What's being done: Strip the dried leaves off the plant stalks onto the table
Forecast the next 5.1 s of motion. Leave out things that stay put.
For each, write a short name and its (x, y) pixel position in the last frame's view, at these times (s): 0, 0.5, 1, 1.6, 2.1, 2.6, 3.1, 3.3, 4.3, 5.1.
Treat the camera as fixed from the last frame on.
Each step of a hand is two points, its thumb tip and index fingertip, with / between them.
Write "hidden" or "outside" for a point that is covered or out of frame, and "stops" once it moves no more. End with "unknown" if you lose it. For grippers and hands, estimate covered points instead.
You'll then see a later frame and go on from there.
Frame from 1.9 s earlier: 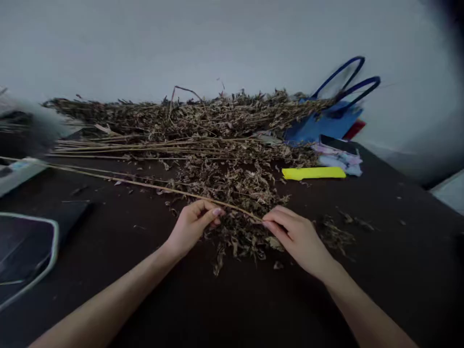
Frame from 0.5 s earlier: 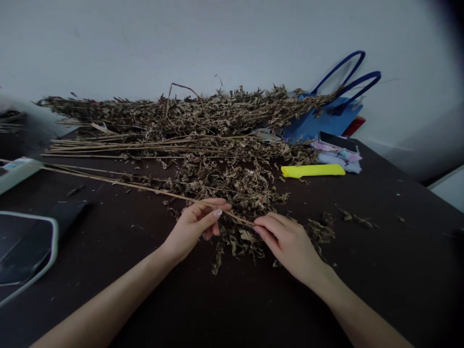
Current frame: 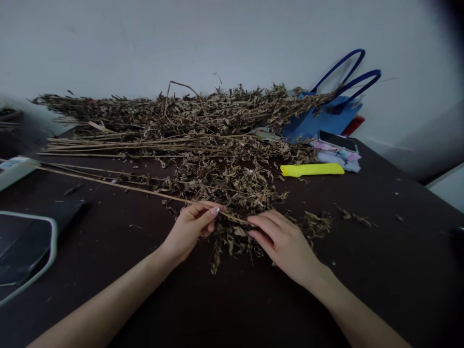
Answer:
long dried plant stalk with leafy tip: (184, 200) (176, 194) (172, 189) stops
left hand: (219, 209)/(224, 210) (212, 201)/(215, 203) (203, 195)/(207, 197) (203, 195)/(207, 197) (203, 195)/(208, 197) (199, 193)/(206, 194) (198, 192)/(204, 193) (198, 192)/(203, 193) (209, 200)/(214, 198) (206, 197)/(212, 198)
right hand: (256, 231)/(247, 222) (278, 219)/(268, 213) (278, 215)/(270, 205) (271, 219)/(263, 218) (271, 220)/(263, 218) (297, 204)/(289, 200) (278, 220)/(270, 212) (278, 218)/(271, 209) (275, 216)/(264, 212) (274, 222)/(267, 213)

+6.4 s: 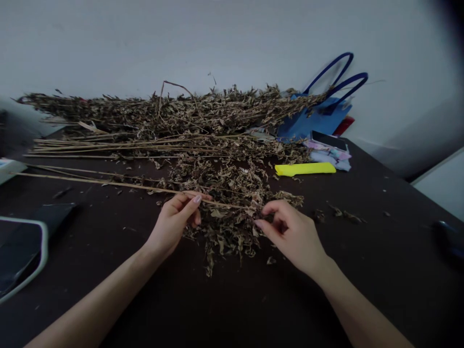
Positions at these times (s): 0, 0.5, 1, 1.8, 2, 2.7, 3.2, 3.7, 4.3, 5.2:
left hand: (202, 199)/(207, 199) (200, 199)/(207, 198) (199, 197)/(204, 198) (200, 196)/(205, 197) (201, 197)/(206, 198) (203, 199)/(207, 199) (204, 200)/(208, 202) (204, 201)/(210, 200) (206, 203)/(213, 201) (210, 205)/(212, 210)
right hand: (260, 221)/(265, 215) (262, 227)/(259, 209) (272, 230)/(265, 220) (287, 209)/(281, 210) (278, 213)/(272, 214) (271, 215)/(271, 219) (273, 214)/(270, 219) (272, 212)/(271, 217) (260, 218)/(259, 219) (258, 220)/(256, 223)

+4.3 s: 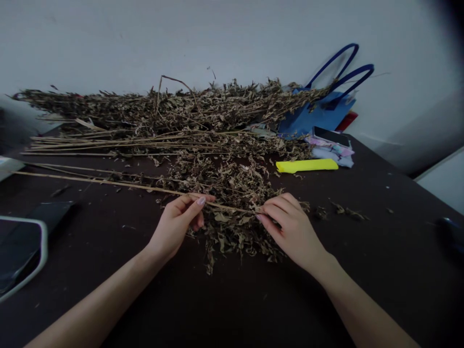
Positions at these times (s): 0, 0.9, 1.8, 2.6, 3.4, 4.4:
left hand: (205, 201)/(213, 199) (209, 202)/(212, 208) (212, 208)/(215, 202) (211, 204)/(215, 208) (211, 204)/(214, 209) (216, 208)/(220, 211)
right hand: (261, 216)/(259, 217) (259, 217)/(257, 221) (261, 215)/(259, 220) (256, 219)/(253, 221) (260, 217)/(254, 209) (257, 218)/(249, 218)

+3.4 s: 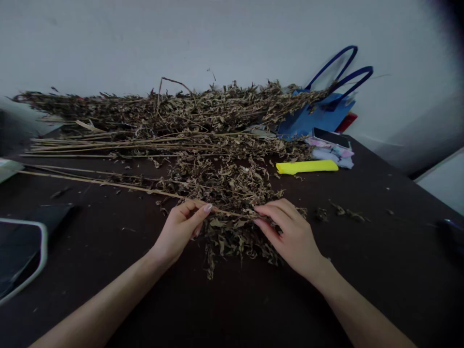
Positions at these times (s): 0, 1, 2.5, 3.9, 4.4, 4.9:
long dried plant stalk with leafy tip: (171, 195) (175, 201) (177, 201) (180, 199) (180, 196) (181, 192)
left hand: (212, 206)/(215, 211) (216, 211)/(220, 213) (219, 215)/(222, 219) (222, 214)/(222, 222) (216, 211)/(217, 217) (223, 217)/(225, 216)
right hand: (260, 220)/(255, 211) (257, 220)/(250, 220) (255, 219)/(248, 225) (261, 211)/(251, 205) (253, 223)/(247, 221) (253, 224)/(246, 226)

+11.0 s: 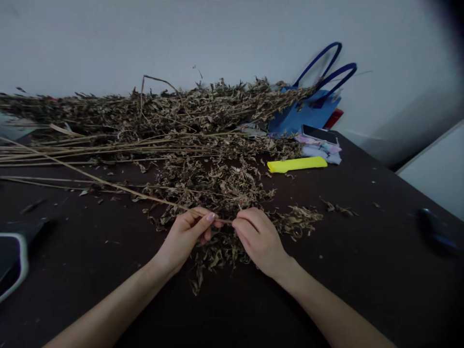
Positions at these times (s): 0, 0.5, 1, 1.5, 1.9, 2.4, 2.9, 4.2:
long dried plant stalk with leafy tip: (170, 203) (169, 203) (168, 203) (168, 203) (166, 199) (169, 190) (165, 202) (162, 191)
left hand: (215, 216)/(218, 222) (215, 216)/(219, 221) (215, 216)/(219, 221) (214, 214)/(217, 219) (208, 209)/(212, 213) (204, 204)/(212, 210) (226, 227)/(229, 221) (218, 214)/(220, 213)
right hand: (238, 226)/(231, 228) (239, 228)/(232, 230) (237, 227)/(230, 229) (240, 227)/(231, 230) (249, 224)/(238, 218) (252, 219)/(247, 222) (240, 230)/(233, 230) (242, 235)/(229, 225)

